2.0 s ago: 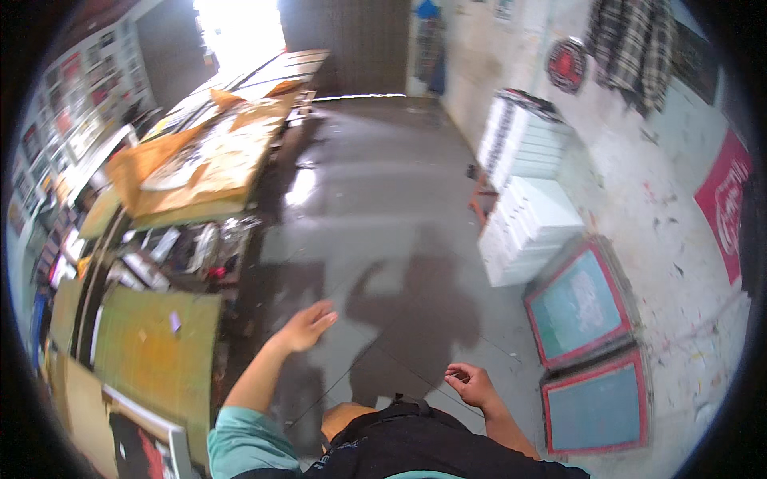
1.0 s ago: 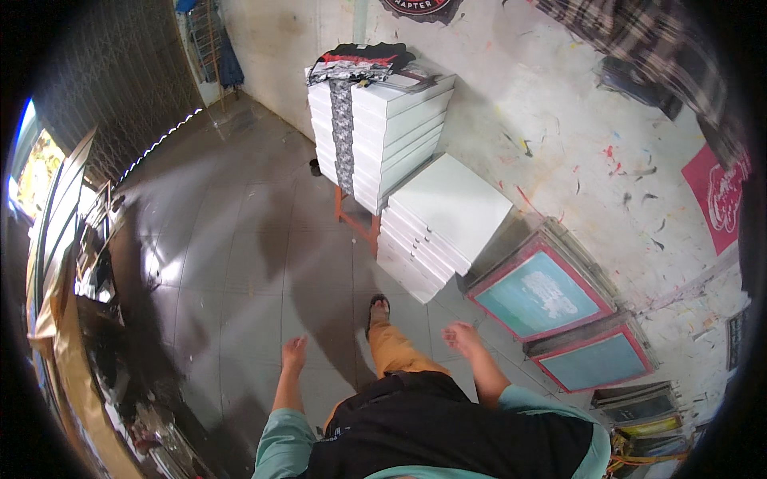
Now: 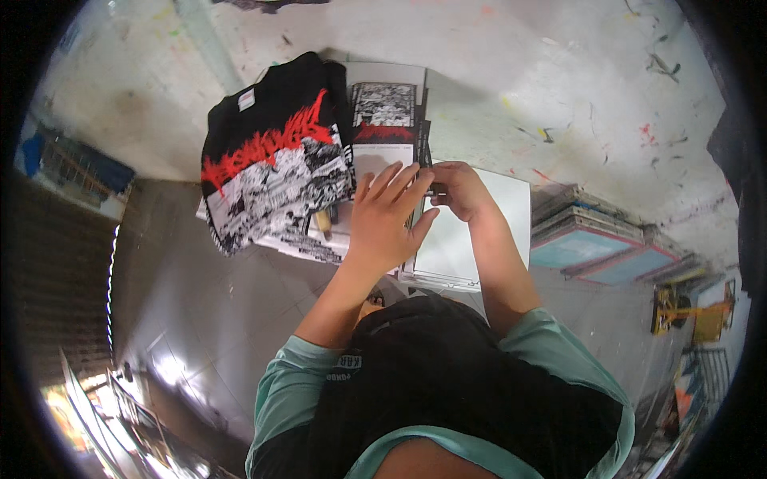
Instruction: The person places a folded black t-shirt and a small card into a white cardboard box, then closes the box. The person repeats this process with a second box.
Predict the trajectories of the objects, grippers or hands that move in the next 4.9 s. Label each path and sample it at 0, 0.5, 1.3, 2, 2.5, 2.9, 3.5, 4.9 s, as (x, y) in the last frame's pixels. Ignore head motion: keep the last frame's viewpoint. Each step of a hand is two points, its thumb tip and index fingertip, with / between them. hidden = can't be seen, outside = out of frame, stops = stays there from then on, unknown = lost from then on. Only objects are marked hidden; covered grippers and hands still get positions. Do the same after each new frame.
black printed card with red logo: (425, 150) (444, 166) (532, 255) (573, 460) (600, 450) (606, 474) outside outside
left hand: (434, 213)/(431, 181) (439, 209)/(431, 183) (450, 228)/(449, 201) (578, 444)/(582, 440) (613, 438)/(614, 439) (617, 455)/(618, 455) outside outside
right hand: (427, 169)/(423, 177) (454, 170)/(452, 189) (550, 291)/(541, 290) (564, 468)/(591, 472) (590, 463)/(591, 461) outside outside outside

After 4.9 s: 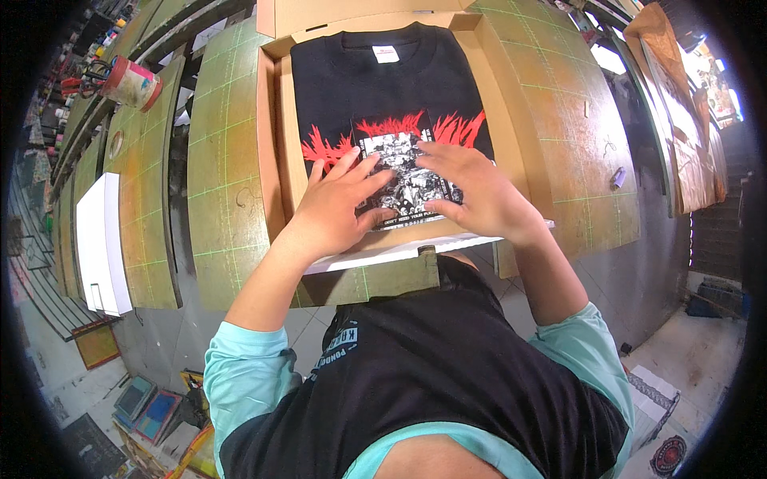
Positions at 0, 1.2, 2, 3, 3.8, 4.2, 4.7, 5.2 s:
white cardboard box: (393, 138) (393, 138) (393, 138) (393, 138) (387, 108) (386, 97) (387, 101) (390, 94)
left hand: (387, 216)/(386, 173) (382, 207)/(384, 169) (345, 208)/(340, 173) (281, 221)/(251, 193) (257, 12)/(250, 28) outside/(276, 7) (191, 9)/outside (175, 54)/(251, 29)
right hand: (436, 202)/(426, 159) (435, 200)/(429, 161) (465, 190)/(470, 153) (561, 220)/(569, 201) outside outside (494, 5)/outside (491, 46)/(496, 4)

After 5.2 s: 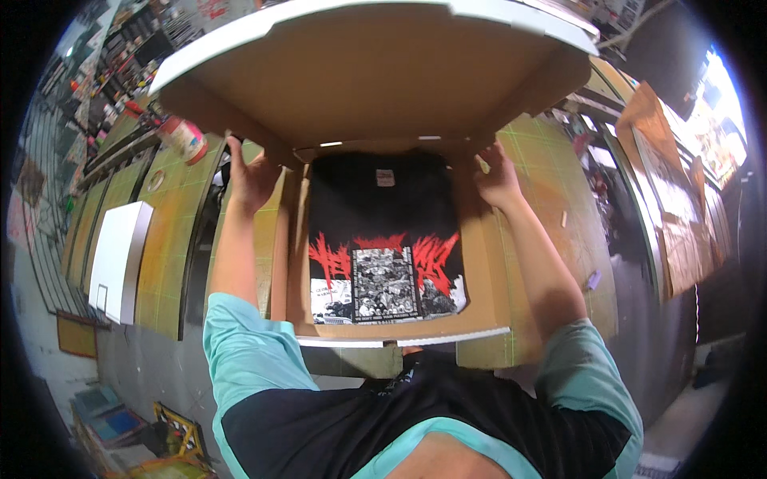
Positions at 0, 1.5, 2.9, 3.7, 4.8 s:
white cardboard box: (386, 210) (383, 254) (387, 254) (374, 255) (385, 264)
left hand: (225, 139)/(284, 133) (289, 323)/(243, 293) (279, 328)/(237, 303) (287, 331)/(255, 306) (268, 323)/(260, 301)
right hand: (472, 169)/(479, 129) (494, 313)/(519, 272) (476, 326)/(502, 293) (492, 316)/(509, 285) (509, 306)/(513, 278)

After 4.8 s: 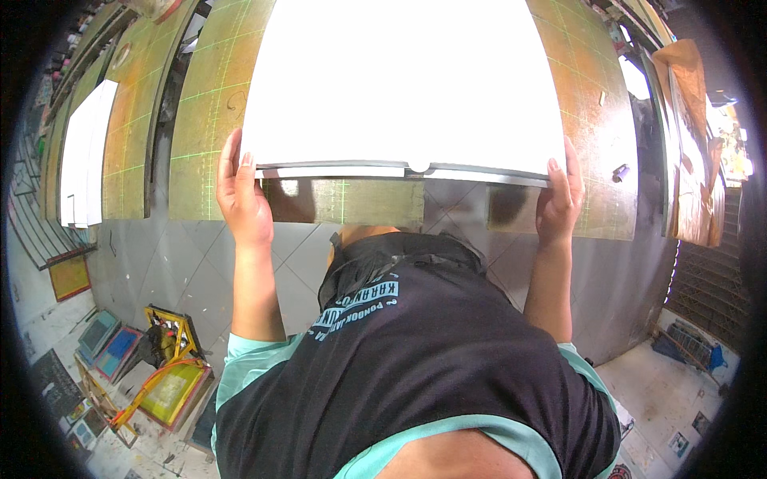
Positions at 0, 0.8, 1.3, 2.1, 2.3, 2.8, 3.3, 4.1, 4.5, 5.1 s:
white cardboard box: (405, 84) (408, 88) (406, 84) (431, 64) stops
left hand: (246, 157)/(238, 132) (257, 160)/(244, 134) (261, 163)/(240, 137) (387, 208)/(384, 154) (414, 215)/(419, 165) (558, 307)/(561, 304) (518, 251)/(512, 243) (610, 415)/(611, 413) (615, 426)/(614, 427) (610, 429)/(606, 432)
right hand: (553, 162)/(556, 135) (545, 167)/(553, 141) (541, 169)/(565, 145) (439, 199)/(443, 166) (512, 241)/(533, 228) (541, 382)/(544, 382) (567, 386)/(568, 385) (584, 456)/(583, 455) (591, 456)/(581, 463) (585, 464)/(579, 464)

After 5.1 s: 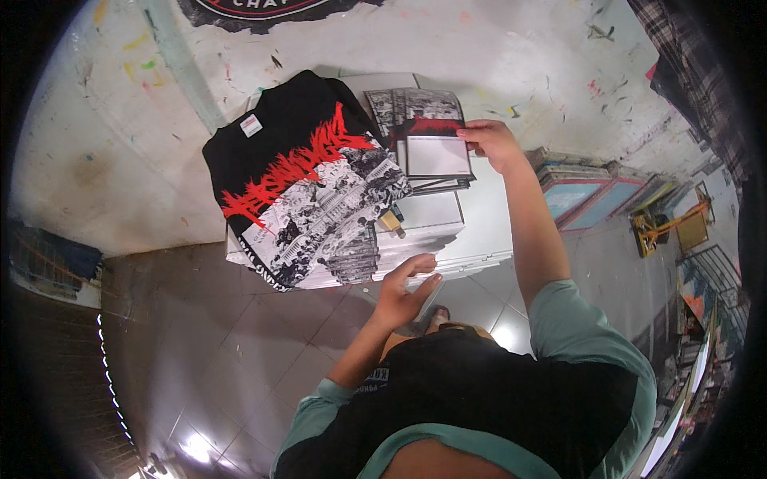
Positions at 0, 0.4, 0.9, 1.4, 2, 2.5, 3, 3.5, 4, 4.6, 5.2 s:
white cardboard box: (660, 442) (660, 442) (660, 442) (660, 442) (660, 442) (660, 442) (660, 442) (660, 442) (663, 436) (673, 430) (673, 430)
printed sticker label with white panel: (434, 134) (492, 152) (619, 342) (642, 368) (661, 387) (677, 400) (672, 406) (666, 412) (667, 414) (669, 423) (666, 427)
left hand: (437, 279)/(430, 256) (456, 279)/(457, 266) (600, 335)/(601, 330) (630, 360)/(634, 357) (652, 371)/(645, 366) (681, 387)/(673, 402) (679, 396)/(671, 405) (676, 405)/(686, 403) (670, 408)/(676, 415) (669, 412)/(674, 416) (664, 417)/(669, 423)
right hand: (457, 132)/(458, 130) (515, 143)/(509, 143) (607, 357)/(607, 349) (623, 392)/(622, 388) (656, 400)/(656, 398) (668, 408)/(668, 409) (665, 414)/(668, 414) (667, 415)/(669, 415) (666, 414)/(667, 415) (669, 429)/(666, 431) (666, 419)/(670, 424)

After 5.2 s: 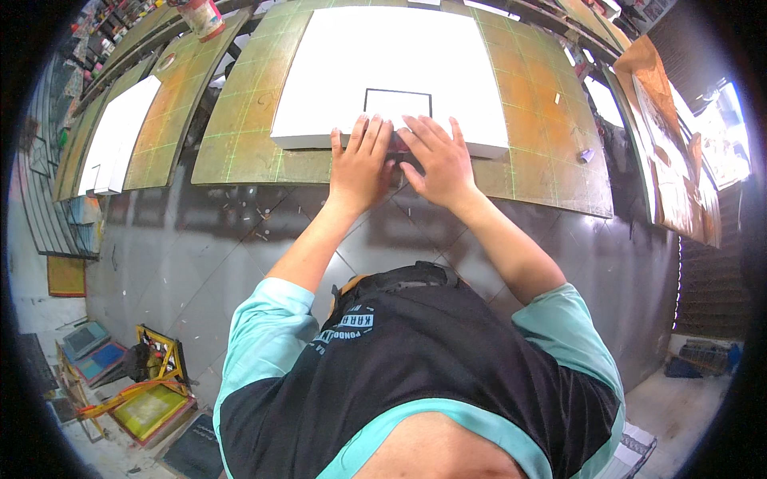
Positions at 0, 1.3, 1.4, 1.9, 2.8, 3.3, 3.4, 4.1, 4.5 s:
white cardboard box: (389, 78) (389, 78) (389, 73) (405, 72) (402, 83) (395, 86) (394, 81) (165, 209) (106, 214)
printed sticker label with white panel: (398, 120) (402, 113) (399, 117) (401, 110) (390, 119) (388, 110) (382, 109) (186, 242) (121, 244)
left hand: (388, 162)/(386, 121) (389, 120)/(391, 121) (383, 121)/(391, 120) (387, 113)/(387, 114) (354, 118)/(364, 126) (385, 111)/(383, 119) (378, 113)/(378, 119) (178, 253)/(184, 241) (115, 253)/(122, 244)
right hand: (408, 163)/(403, 127) (424, 153)/(413, 106) (453, 128)/(476, 78) (500, 106)/(485, 108) (485, 126)/(475, 122) (496, 119)/(474, 114) (495, 120)/(473, 114) (269, 193)/(261, 177) (169, 197)/(167, 182)

